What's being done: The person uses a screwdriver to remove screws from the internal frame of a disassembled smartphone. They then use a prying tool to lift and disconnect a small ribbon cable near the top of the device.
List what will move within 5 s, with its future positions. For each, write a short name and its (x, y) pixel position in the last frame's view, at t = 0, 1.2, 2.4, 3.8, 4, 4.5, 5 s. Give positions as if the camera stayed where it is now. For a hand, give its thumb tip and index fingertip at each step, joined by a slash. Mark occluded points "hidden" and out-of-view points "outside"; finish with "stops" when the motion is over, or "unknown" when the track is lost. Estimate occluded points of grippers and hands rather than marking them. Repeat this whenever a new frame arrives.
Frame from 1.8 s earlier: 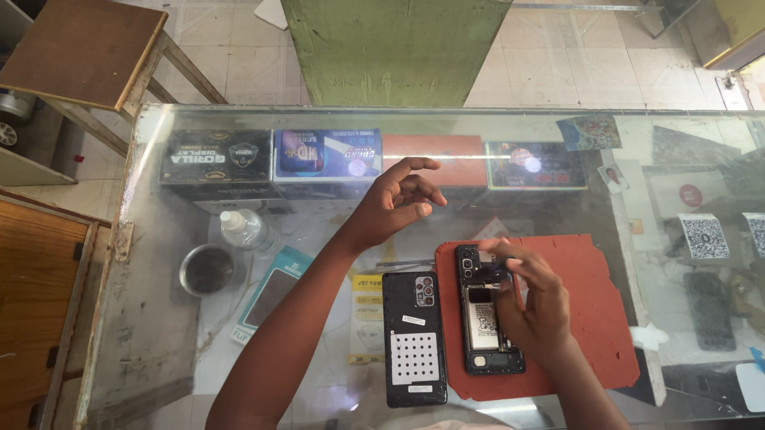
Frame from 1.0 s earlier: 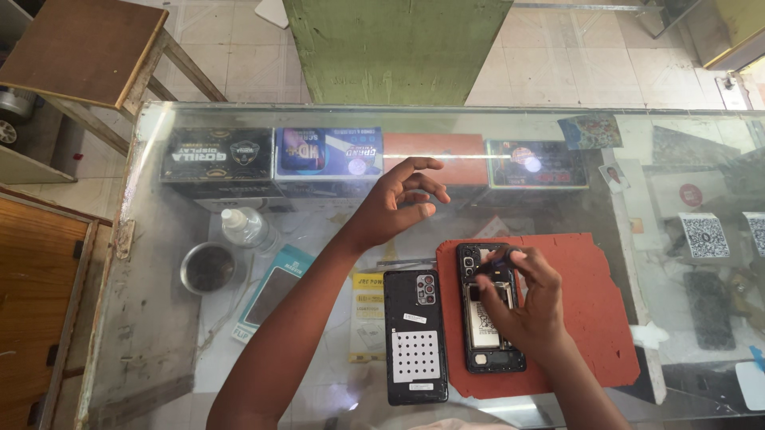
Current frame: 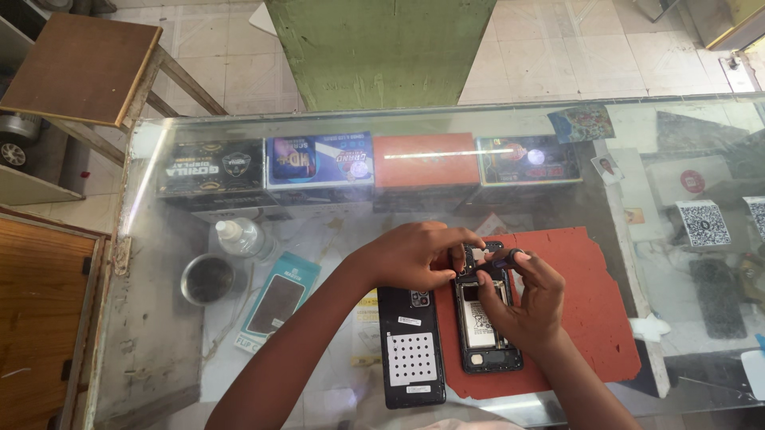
blue and black precision screwdriver: (495, 263) (487, 266) (574, 255) (591, 250) (584, 247) (578, 242) (578, 239)
left hand: (451, 276)/(481, 247) (443, 256)/(472, 218) (461, 289)/(477, 283) (462, 301)/(490, 295) (463, 300)/(493, 293) (474, 295)/(495, 294) (464, 285)/(491, 287)
right hand: (484, 275)/(523, 252) (479, 279)/(501, 256) (565, 259)/(632, 255) (572, 253)/(640, 244) (566, 251)/(633, 241) (563, 246)/(628, 233) (561, 245)/(625, 232)

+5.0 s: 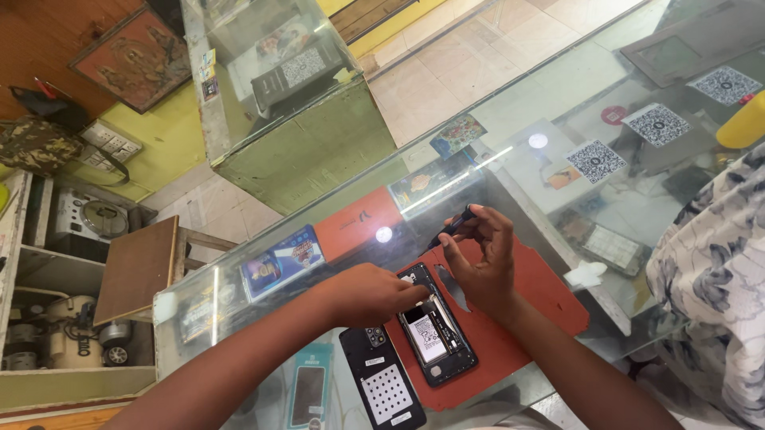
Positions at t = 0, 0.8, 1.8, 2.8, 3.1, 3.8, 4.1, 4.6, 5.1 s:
blue and black precision screwdriver: (448, 229) (444, 230) (438, 237) (426, 268) (426, 273) (420, 276) (427, 283) (426, 284) (406, 288)
left hand: (396, 307)/(422, 297) (397, 328)/(415, 321) (385, 360)/(393, 347) (347, 350)/(344, 350) (328, 312)/(325, 311) (326, 313)/(323, 315) (328, 313)/(325, 315) (329, 313)/(326, 315) (362, 307)/(365, 284)
right hand: (444, 240)/(474, 208) (438, 241)/(465, 209) (434, 247)/(460, 214) (427, 280)/(435, 245) (425, 284)/(432, 255) (425, 286)/(428, 263) (430, 290)/(436, 268) (430, 291)/(436, 270) (409, 300)/(402, 279)

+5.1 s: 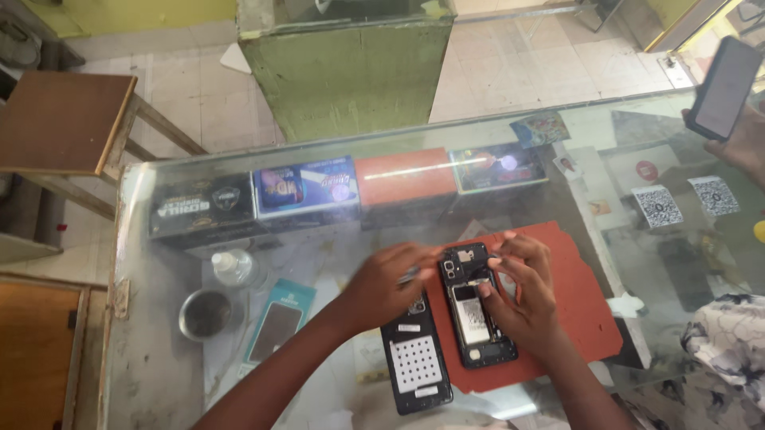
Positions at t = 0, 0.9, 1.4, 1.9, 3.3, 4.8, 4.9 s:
left hand: (423, 273)/(438, 251) (392, 214)/(384, 189) (390, 214)/(382, 190) (387, 212)/(379, 192) (388, 215)/(380, 193) (400, 226)/(394, 201) (400, 226)/(394, 202)
right hand: (484, 283)/(497, 262) (488, 278)/(506, 249) (486, 278)/(508, 255) (481, 281)/(500, 262) (487, 273)/(498, 250) (496, 269)/(505, 248) (488, 269)/(506, 251)

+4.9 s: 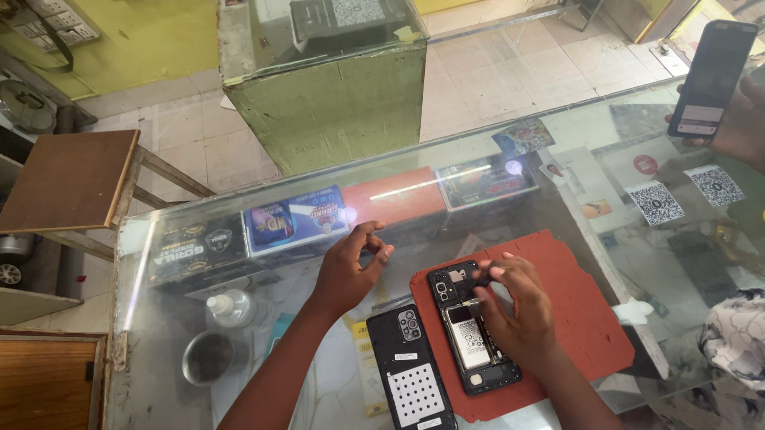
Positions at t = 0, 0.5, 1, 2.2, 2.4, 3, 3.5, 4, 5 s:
blue and black precision screwdriver: (482, 281) (483, 280) (482, 279) (494, 262) (497, 261) (491, 264) stops
left hand: (389, 252)/(381, 227) (427, 290)/(428, 257) (439, 303)/(444, 268) (455, 302)/(473, 276) (454, 305)/(477, 280) (460, 305)/(474, 291) (457, 306)/(468, 287) (455, 307)/(470, 292) (454, 300)/(455, 287)
right hand: (480, 290)/(493, 270) (474, 290)/(499, 269) (474, 291)/(497, 268) (489, 271)/(518, 233) (489, 270)/(520, 233) (489, 267)/(515, 237) (484, 272)/(516, 238) (482, 272)/(514, 238) (490, 263)/(514, 237)

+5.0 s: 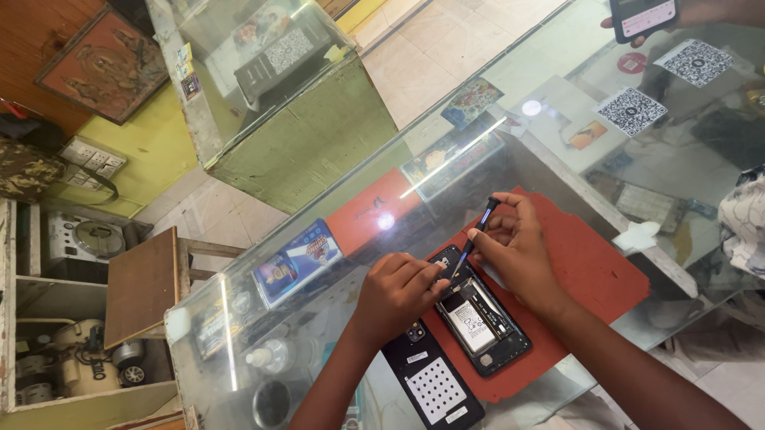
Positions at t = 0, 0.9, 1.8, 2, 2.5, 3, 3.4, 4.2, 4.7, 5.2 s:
blue and black precision screwdriver: (475, 235) (505, 223) (461, 257) (462, 257) (454, 267) (450, 269) (445, 269) (450, 261) (475, 241) (477, 238)
left hand: (445, 285)/(439, 272) (446, 292)/(448, 286) (375, 288)/(372, 282) (376, 288)/(372, 284) (378, 287)/(374, 286) (378, 288)/(375, 286) (378, 289)/(375, 286) (431, 295)/(428, 284) (440, 290)/(443, 286) (434, 290)/(434, 286)
right hand: (473, 234)/(491, 200) (500, 230)/(540, 188) (457, 273)/(469, 237) (458, 273)/(471, 238) (453, 282)/(454, 252) (452, 279)/(442, 253) (446, 282)/(444, 256) (452, 274)/(458, 245) (471, 246)/(489, 206) (468, 246)/(489, 206)

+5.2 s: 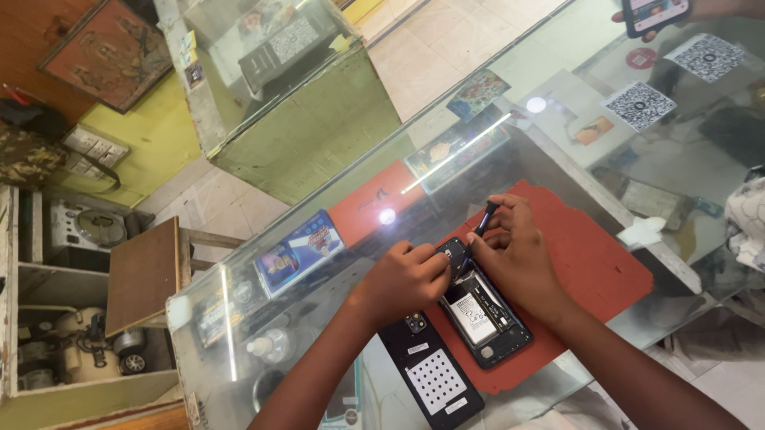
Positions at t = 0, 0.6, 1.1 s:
blue and black precision screwdriver: (480, 229) (493, 221) (517, 212)
right hand: (471, 237)/(493, 197) (489, 222)/(518, 186) (514, 213)/(553, 179)

